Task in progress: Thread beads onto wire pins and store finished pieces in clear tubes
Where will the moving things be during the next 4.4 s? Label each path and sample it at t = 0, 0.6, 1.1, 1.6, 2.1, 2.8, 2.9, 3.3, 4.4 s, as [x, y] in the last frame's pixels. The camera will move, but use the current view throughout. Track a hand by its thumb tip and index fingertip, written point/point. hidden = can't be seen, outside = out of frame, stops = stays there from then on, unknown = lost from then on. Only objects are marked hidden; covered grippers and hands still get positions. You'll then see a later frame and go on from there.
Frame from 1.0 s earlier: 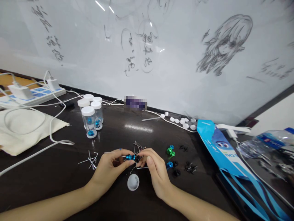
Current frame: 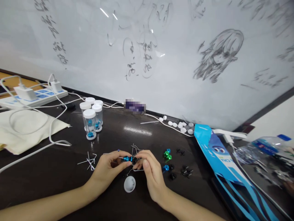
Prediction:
right hand: [145, 160]/[135, 159] [145, 160]/[135, 158] [145, 159]/[136, 158] [142, 160]/[136, 158] [138, 162]/[135, 170] [137, 162]/[135, 167] [138, 163]/[135, 162] stops

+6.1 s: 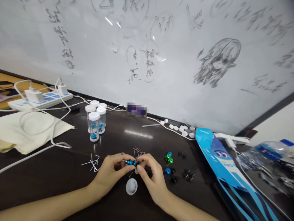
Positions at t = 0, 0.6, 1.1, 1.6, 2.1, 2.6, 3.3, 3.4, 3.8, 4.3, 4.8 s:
right hand: [139, 166]/[136, 162] [139, 166]/[136, 165] [140, 166]/[137, 161] [141, 166]/[136, 164] [140, 166]/[136, 163] [141, 164]/[136, 168] [145, 164]/[138, 158] [145, 165]/[138, 160] [146, 163]/[139, 158] stops

